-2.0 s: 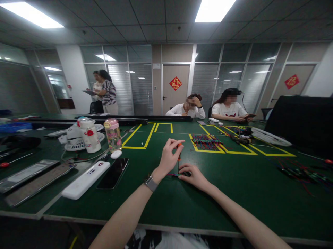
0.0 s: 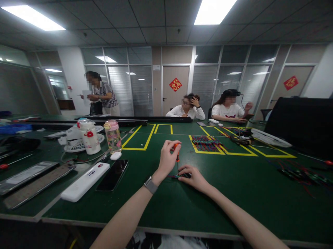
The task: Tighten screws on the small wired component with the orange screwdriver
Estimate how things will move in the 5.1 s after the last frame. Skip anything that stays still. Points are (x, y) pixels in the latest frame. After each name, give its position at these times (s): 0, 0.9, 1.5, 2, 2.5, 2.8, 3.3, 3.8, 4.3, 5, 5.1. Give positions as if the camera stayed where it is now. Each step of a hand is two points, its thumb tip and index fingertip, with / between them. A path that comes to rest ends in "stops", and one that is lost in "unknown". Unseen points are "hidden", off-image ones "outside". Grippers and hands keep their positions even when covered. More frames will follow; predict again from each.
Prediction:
left hand: (180, 145)/(182, 143) (180, 146)/(184, 141) (183, 148)/(185, 145) (182, 147)/(187, 143) (182, 149)/(188, 143) (182, 148)/(189, 144) (182, 148)/(187, 143) (184, 149)/(185, 145) stops

